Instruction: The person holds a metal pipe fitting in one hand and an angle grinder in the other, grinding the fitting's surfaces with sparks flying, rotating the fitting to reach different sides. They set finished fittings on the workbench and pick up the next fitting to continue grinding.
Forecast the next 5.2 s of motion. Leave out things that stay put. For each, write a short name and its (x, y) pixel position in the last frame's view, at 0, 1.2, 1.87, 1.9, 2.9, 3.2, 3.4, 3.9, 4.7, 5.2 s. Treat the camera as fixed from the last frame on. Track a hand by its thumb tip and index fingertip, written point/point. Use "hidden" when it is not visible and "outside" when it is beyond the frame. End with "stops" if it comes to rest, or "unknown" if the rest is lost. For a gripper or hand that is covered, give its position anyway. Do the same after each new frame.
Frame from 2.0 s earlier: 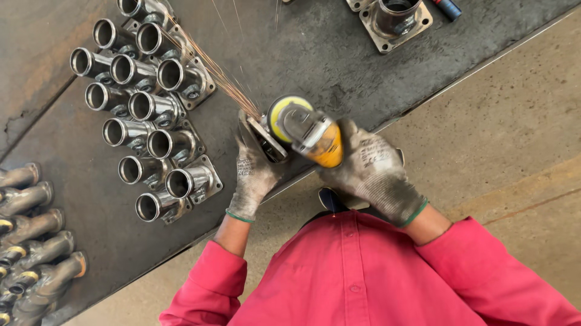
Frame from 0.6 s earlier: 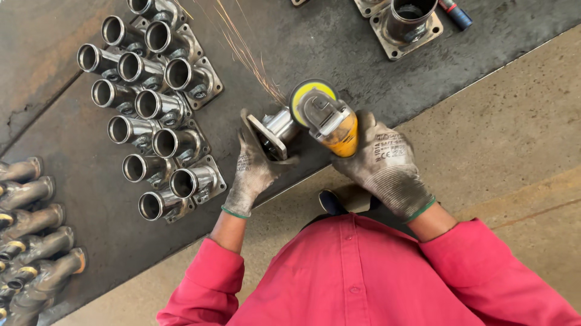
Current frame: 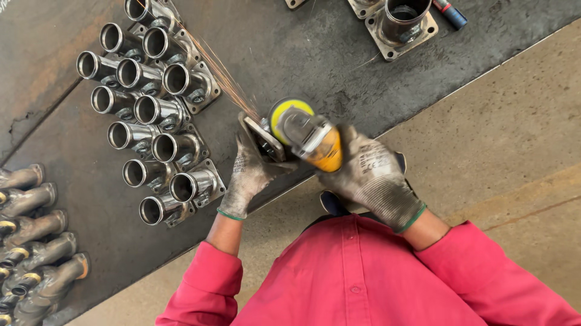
yellow angle grinder: (321, 147) (322, 148) (337, 136) (336, 136) (320, 149) (335, 137) (326, 143) (339, 133) (338, 129) (333, 129)
steel pipe fitting with square flange: (268, 136) (265, 134) (268, 128) (268, 128) (261, 130) (268, 127) (265, 132) (274, 131) (282, 137) (283, 140)
left hand: (298, 170)/(241, 112) (285, 155)/(258, 114) (290, 159)/(239, 112) (289, 159)/(239, 112) (280, 155)/(253, 116) (290, 160)/(236, 107) (286, 152)/(262, 115) (287, 157)/(240, 112) (297, 167)/(244, 114) (273, 158)/(249, 115)
right hand: (322, 173)/(344, 136) (321, 172)/(340, 134) (326, 163)/(349, 127) (327, 161)/(350, 125) (321, 173)/(340, 134) (330, 163)/(353, 125) (322, 167)/(343, 130) (333, 163)/(354, 124) (337, 157)/(357, 118) (334, 158)/(356, 114)

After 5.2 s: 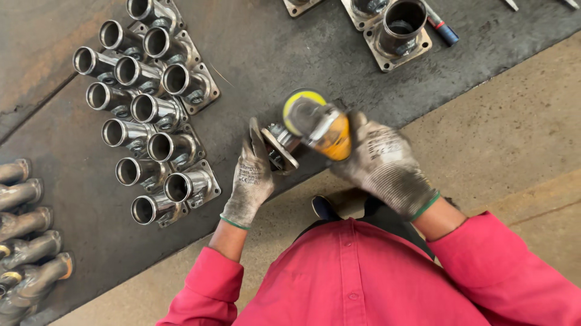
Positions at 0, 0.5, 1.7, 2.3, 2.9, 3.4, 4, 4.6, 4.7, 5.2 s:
yellow angle grinder: (331, 137) (366, 104) (365, 111) (361, 111) (337, 116) (364, 121) (334, 118) (327, 117) (327, 118) (334, 138)
steel pipe fitting with square flange: (281, 145) (272, 136) (274, 131) (258, 124) (258, 130) (270, 139) (272, 143) (272, 143) (271, 142) (268, 138)
left hand: (271, 163)/(249, 119) (291, 169)/(235, 115) (287, 150)/(270, 124) (262, 150)/(226, 116) (262, 155)/(226, 124) (273, 171)/(248, 143) (272, 176)/(256, 149) (272, 175)/(257, 149) (270, 174)/(255, 148) (267, 169)/(241, 139)
right hand: (332, 165)/(354, 123) (344, 121)/(359, 81) (356, 108)/(351, 97) (346, 112)/(348, 99) (324, 141)/(336, 93) (345, 143)/(356, 101) (323, 143)/(339, 99) (323, 146)/(338, 100) (323, 146)/(338, 101) (334, 155)/(347, 121)

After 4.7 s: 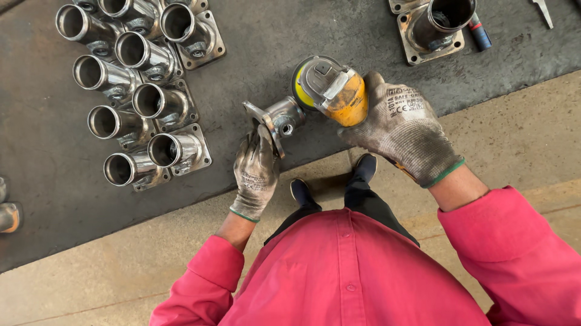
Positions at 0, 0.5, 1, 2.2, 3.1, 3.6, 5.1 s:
yellow angle grinder: (350, 108) (352, 130) (351, 159) (357, 101) (348, 100) (343, 127) (353, 113)
steel pipe fitting with square flange: (277, 120) (275, 116) (266, 108) (271, 95) (271, 98) (268, 94) (272, 103)
left hand: (269, 154)/(260, 124) (267, 148)/(247, 112) (269, 132)/(231, 94) (259, 110)/(239, 72) (261, 111)/(239, 74) (259, 96)/(241, 62) (267, 121)/(257, 90)
right hand: (340, 136)/(365, 92) (349, 148)/(370, 115) (343, 176)/(367, 132) (342, 123)/(367, 80) (339, 127)/(365, 88) (338, 147)/(360, 115) (342, 143)/(367, 101)

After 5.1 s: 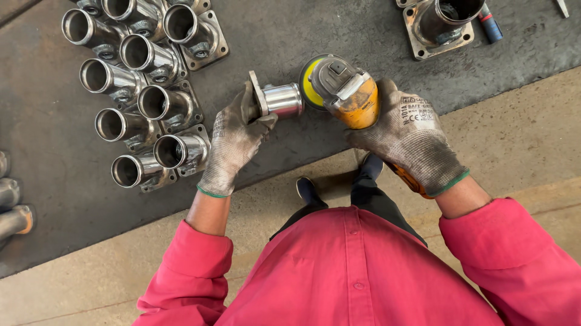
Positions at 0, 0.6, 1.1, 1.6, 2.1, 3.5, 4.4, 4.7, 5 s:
yellow angle grinder: (360, 109) (357, 125) (350, 148) (377, 117) (360, 105) (383, 120) (364, 108) (360, 132) (350, 152)
steel pipe fitting with square flange: (277, 101) (276, 95) (270, 81) (276, 100) (277, 96) (281, 98) (282, 96) (283, 90) (282, 84)
left hand: (272, 119)/(261, 88) (271, 105)/(257, 77) (258, 80)/(249, 59) (274, 122)/(253, 85) (275, 113)/(260, 87) (276, 119)/(268, 86) (276, 116)/(267, 86) (276, 101)/(266, 82) (271, 81)/(261, 53)
right hand: (349, 140)/(373, 97) (351, 145)/(374, 111) (344, 167)/(367, 129) (360, 146)/(387, 102) (347, 132)/(374, 87) (364, 148)/(396, 103) (352, 137)/(382, 96) (355, 152)/(380, 116) (348, 168)/(365, 136)

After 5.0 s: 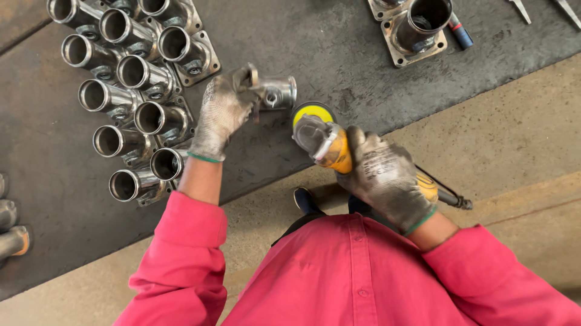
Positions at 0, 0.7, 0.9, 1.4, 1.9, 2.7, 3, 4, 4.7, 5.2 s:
yellow angle grinder: (340, 154) (361, 119) (354, 111) (351, 123) (361, 147) (358, 146) (344, 146) (326, 144) (353, 162) (343, 156)
steel pipe fitting with square flange: (272, 93) (275, 101) (275, 100) (276, 98) (275, 94) (272, 109) (269, 109) (267, 105) (270, 107) (261, 109)
left hand: (261, 91)/(251, 66) (279, 106)/(263, 99) (277, 106)/(261, 98) (269, 96)/(253, 75) (264, 76)/(265, 71) (259, 109)/(256, 90) (258, 111)/(255, 90) (252, 122)/(254, 87) (253, 123)/(255, 88) (234, 115)/(230, 101)
right hand: (339, 169)/(353, 137) (348, 146)/(376, 107) (345, 138)/(369, 100) (344, 144)/(369, 111) (354, 170)/(370, 136) (338, 163)/(350, 119) (324, 169)/(334, 122) (318, 173)/(329, 130) (334, 189)/(340, 146) (340, 170)/(333, 137)

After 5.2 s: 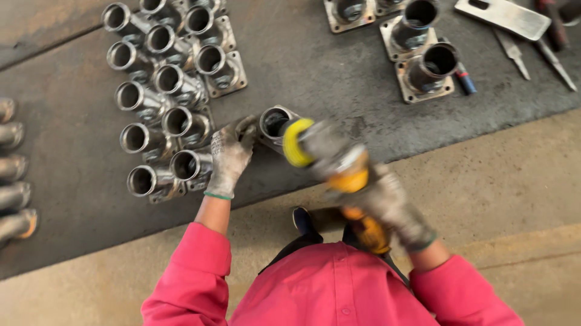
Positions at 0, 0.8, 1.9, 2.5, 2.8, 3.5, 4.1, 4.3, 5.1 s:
yellow angle grinder: (350, 178) (396, 128) (393, 113) (386, 151) (390, 163) (400, 175) (413, 182) (412, 181) (359, 144)
steel pipe fitting with square flange: (277, 127) (283, 128) (299, 140) (283, 142) (289, 142) (273, 120) (294, 122) (295, 123) (275, 136)
left hand: (252, 129)/(250, 117) (275, 99)/(276, 101) (274, 111)/(303, 105) (256, 110)/(283, 105) (265, 114)/(287, 103) (285, 141)/(249, 110) (291, 135)/(255, 105) (307, 155)/(280, 94) (278, 164)/(255, 124)
right hand: (346, 191)/(342, 160) (407, 121)/(379, 102) (404, 112)/(374, 102) (370, 159)/(376, 125) (372, 176)/(381, 138) (384, 180)/(391, 154) (397, 186)/(406, 159) (395, 184)/(405, 155) (340, 160)/(358, 123)

